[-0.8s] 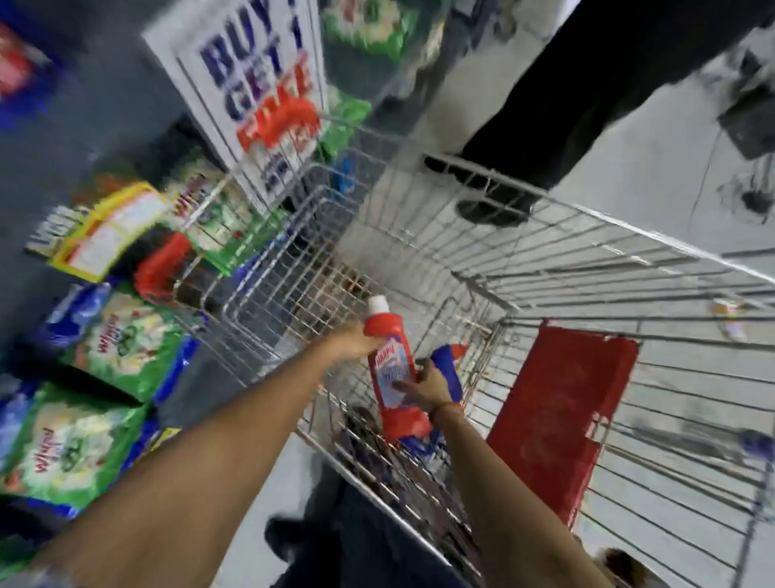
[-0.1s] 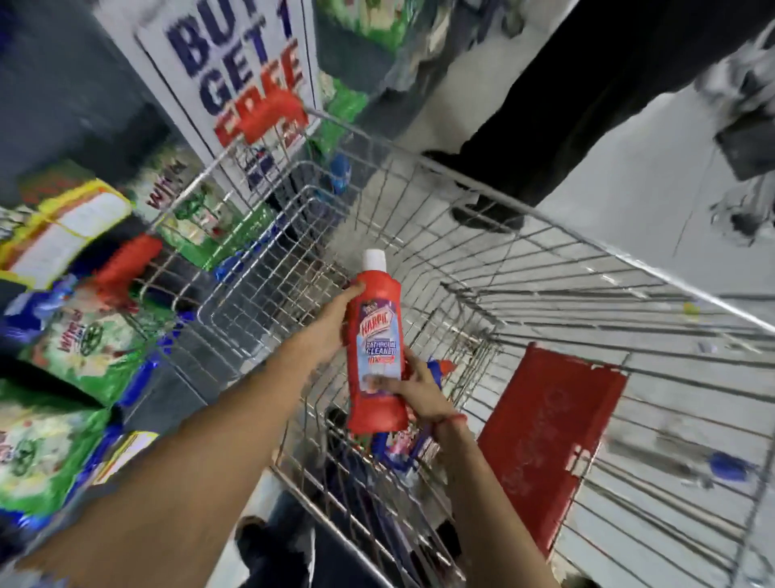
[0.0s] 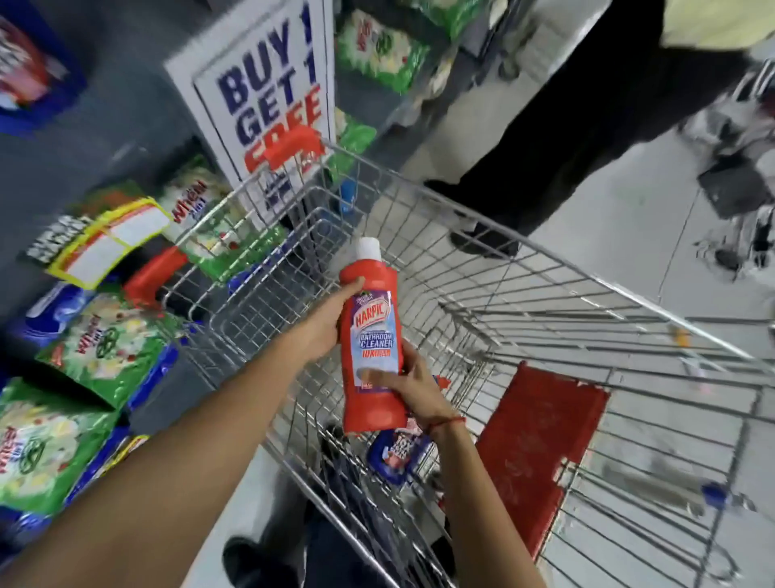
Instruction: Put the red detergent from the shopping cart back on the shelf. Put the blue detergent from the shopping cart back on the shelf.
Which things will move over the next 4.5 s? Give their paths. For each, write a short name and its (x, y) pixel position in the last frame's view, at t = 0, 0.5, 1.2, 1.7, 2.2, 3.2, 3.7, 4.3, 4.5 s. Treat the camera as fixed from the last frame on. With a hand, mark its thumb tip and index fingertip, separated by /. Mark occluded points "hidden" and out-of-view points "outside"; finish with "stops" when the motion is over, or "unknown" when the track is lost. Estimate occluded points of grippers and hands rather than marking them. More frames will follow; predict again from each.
red Harpic bottle with white cap: (371, 339) outside hidden hidden hidden hidden hidden hidden hidden
blue Harpic bottle with orange cap: (403, 439) (403, 439) hidden hidden hidden (412, 440) (417, 425) (414, 360) (375, 324)
left hand: (367, 283)/(378, 305) outside unknown
right hand: (360, 381)/(368, 346) outside unknown

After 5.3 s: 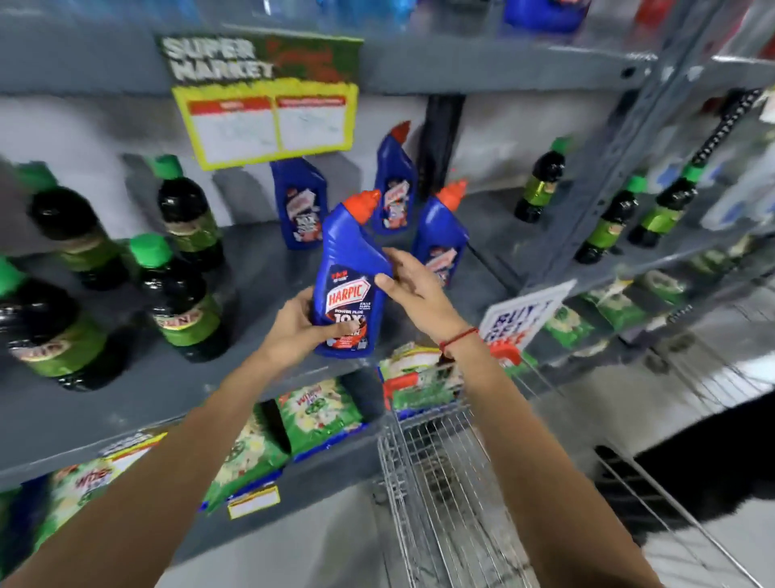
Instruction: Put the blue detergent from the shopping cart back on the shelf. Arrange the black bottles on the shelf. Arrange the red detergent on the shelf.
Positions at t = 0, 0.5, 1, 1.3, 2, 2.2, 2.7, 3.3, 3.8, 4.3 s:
blue Harpic bottle with orange cap: (350, 281) (334, 269) stops
blue Harpic bottle with orange cap: (441, 238) (441, 238) (440, 254) (441, 253) (438, 253) (433, 251) (433, 251) (433, 251) hidden hidden
black bottle with green cap: (51, 333) (51, 333) (51, 333) (51, 333) (51, 333) (51, 333) (51, 333) (40, 336) (6, 338) (6, 338)
black bottle with green cap: (180, 302) (180, 302) (180, 302) (180, 302) (180, 302) (180, 302) (180, 302) (179, 307) (146, 311) (146, 311)
left hand: (354, 333)/(344, 300) (348, 314)/(325, 283) (346, 333)/(327, 307) (347, 332)/(329, 309) (344, 331)/(321, 300) (300, 349)/(280, 317) (109, 385)/(28, 373) (104, 383)/(56, 357) outside outside
right hand: (378, 282)/(376, 259) (357, 271)/(355, 243) (402, 300)/(462, 274) (404, 295)/(461, 273) (404, 307)/(458, 281) (391, 332)/(425, 309) (183, 372)/(231, 320) (173, 363)/(218, 321) outside outside

